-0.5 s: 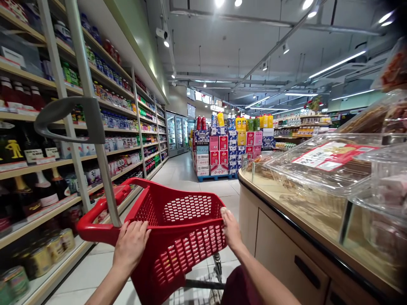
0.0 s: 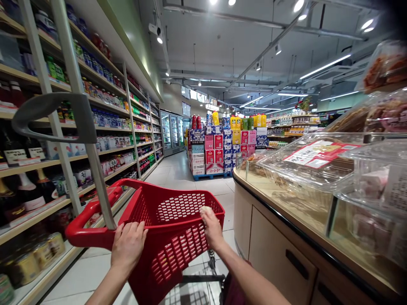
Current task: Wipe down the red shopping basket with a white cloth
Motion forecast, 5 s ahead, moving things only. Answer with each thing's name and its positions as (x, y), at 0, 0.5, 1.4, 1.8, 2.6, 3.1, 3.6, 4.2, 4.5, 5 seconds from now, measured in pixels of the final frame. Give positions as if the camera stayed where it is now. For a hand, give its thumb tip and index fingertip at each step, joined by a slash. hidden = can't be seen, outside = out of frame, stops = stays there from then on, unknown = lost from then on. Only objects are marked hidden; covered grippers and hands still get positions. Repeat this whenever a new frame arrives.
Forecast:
small red shopping cart with flag: (164, 229) (172, 231) (179, 222) (179, 223) (181, 231) (164, 232) (164, 229) (168, 224) (165, 222) (164, 227)
white cloth: (203, 212) (164, 219) (169, 225) (193, 213) (204, 202) (179, 204) (175, 216) (184, 207) (194, 204) (194, 204)
left hand: (146, 230)/(144, 224) (157, 235)/(164, 222) (164, 232)/(169, 229) (165, 218)/(164, 201) (174, 219)/(171, 208) (163, 227)/(162, 214) (169, 219)/(173, 210) (177, 211)/(186, 204) (189, 206)/(195, 199) (189, 203)/(194, 202)
right hand: (210, 223)/(200, 209) (176, 234)/(165, 219) (175, 222)/(166, 205) (204, 219)/(192, 212) (206, 218)/(198, 203) (187, 226)/(176, 209) (198, 211)/(195, 197) (198, 204)/(194, 191) (201, 197)/(198, 185) (200, 196)/(200, 184)

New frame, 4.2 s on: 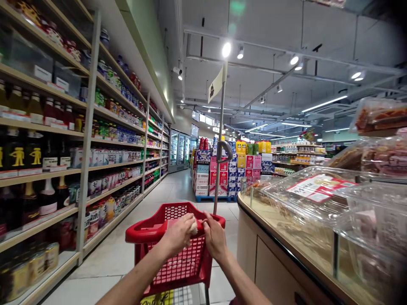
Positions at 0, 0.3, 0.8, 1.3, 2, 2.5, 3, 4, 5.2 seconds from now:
white cloth: (193, 227) (202, 225) (202, 224) (206, 229) (174, 233) (150, 236) (168, 225) (165, 235) (213, 217)
left hand: (187, 229)/(196, 224) (198, 226)/(203, 220) (198, 223)/(203, 223) (206, 227)/(206, 225) (176, 220)/(178, 220) (179, 219)/(181, 222) (169, 225)/(171, 222) (159, 227)/(162, 227) (204, 248)/(200, 231)
right hand: (206, 225)/(203, 212) (210, 218)/(208, 206) (209, 217)/(209, 206) (212, 220)/(210, 208) (213, 220)/(212, 209) (210, 218)/(209, 206) (205, 224)/(204, 211) (170, 240)/(170, 222) (220, 220)/(214, 213)

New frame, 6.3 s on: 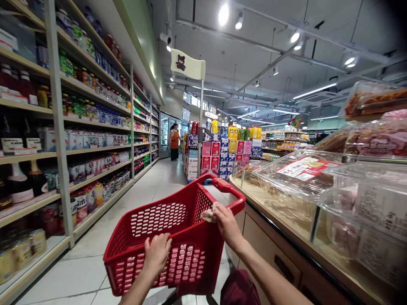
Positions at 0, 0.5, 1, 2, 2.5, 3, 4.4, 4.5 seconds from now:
white cloth: (209, 214) (212, 217) (210, 208) (232, 204) (237, 197) hidden (208, 231) (194, 241)
left hand: (169, 240)/(172, 239) (170, 243)/(172, 236) (168, 244)/(171, 235) (166, 253)/(169, 241) (166, 254)/(170, 242) (164, 254)/(169, 243) (198, 233)/(207, 223) (184, 240)/(195, 230)
right hand: (219, 218)/(212, 214) (216, 218)/(211, 210) (215, 217)/(210, 213) (231, 204)/(225, 197) (236, 201)/(228, 196) (232, 210)/(225, 202) (233, 212)/(230, 202) (234, 212)/(230, 204)

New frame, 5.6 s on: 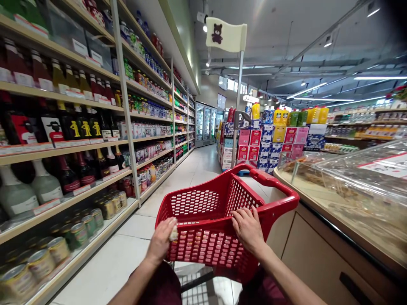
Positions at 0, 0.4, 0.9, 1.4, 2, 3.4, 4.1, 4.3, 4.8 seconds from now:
small red shopping cart with flag: (215, 222) (215, 222) (216, 216) (217, 209) (209, 220) (213, 219) stops
white cloth: (173, 233) (165, 238) (205, 226) (209, 207) (279, 197) (245, 203) (240, 204) (232, 209) (228, 219)
left hand: (169, 232)/(179, 223) (168, 234)/(179, 224) (198, 225)/(210, 215) (210, 216)/(210, 197) (207, 227)/(209, 222) (205, 222)/(210, 221) (199, 230)/(205, 218) (201, 232)/(205, 218) (221, 223)/(224, 215)

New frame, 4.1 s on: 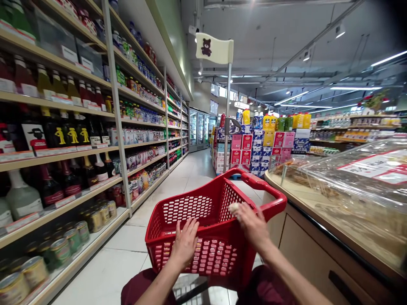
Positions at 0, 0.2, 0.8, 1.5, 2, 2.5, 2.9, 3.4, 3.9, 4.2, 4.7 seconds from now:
white cloth: (234, 208) (226, 213) (222, 223) (193, 233) (190, 234) (188, 234) (171, 232) (179, 232) (185, 226) (199, 225) (205, 222)
left hand: (194, 235)/(200, 223) (196, 238)/(200, 223) (216, 227)/(219, 219) (189, 236)/(196, 228) (184, 235)/(190, 228) (178, 236)/(186, 227) (161, 234)/(168, 223) (173, 241)/(176, 232) (179, 237)/(189, 228) (190, 232)/(197, 224) (195, 231)/(201, 221)
right hand: (245, 216)/(238, 210) (234, 218)/(227, 212) (245, 226)/(239, 208) (234, 229)/(226, 216) (230, 230)/(224, 220) (230, 230)/(225, 220) (231, 230)/(224, 221) (232, 231)/(224, 221) (232, 230)/(225, 220) (231, 228)/(225, 217) (224, 227)/(216, 214)

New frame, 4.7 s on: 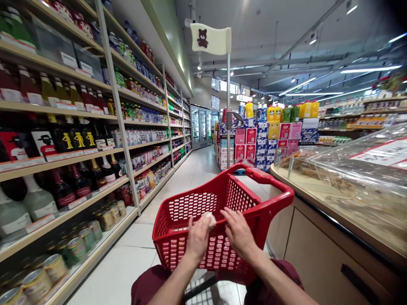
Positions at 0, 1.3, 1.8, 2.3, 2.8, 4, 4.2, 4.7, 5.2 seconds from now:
small red shopping cart with flag: (213, 222) (212, 220) (212, 218) (213, 216) (219, 214) (221, 203) (218, 202) stops
white cloth: (210, 219) (245, 198) (278, 180) (235, 205) (219, 216) (223, 222) (232, 219) (234, 221) (238, 219)
left hand: (200, 229)/(206, 218) (200, 224)/(202, 222) (200, 223)/(203, 221) (210, 222)/(210, 220) (212, 244)/(209, 232) (209, 234)/(216, 226) (205, 236)/(212, 225) (195, 239)/(204, 226) (195, 241)/(204, 224)
right hand: (228, 224)/(220, 211) (260, 200)/(251, 196) (267, 196)/(255, 190) (246, 208)/(239, 202) (230, 223)/(222, 216) (232, 232)/(225, 222) (232, 229)/(226, 217) (230, 227)/(225, 218) (238, 227)/(231, 217)

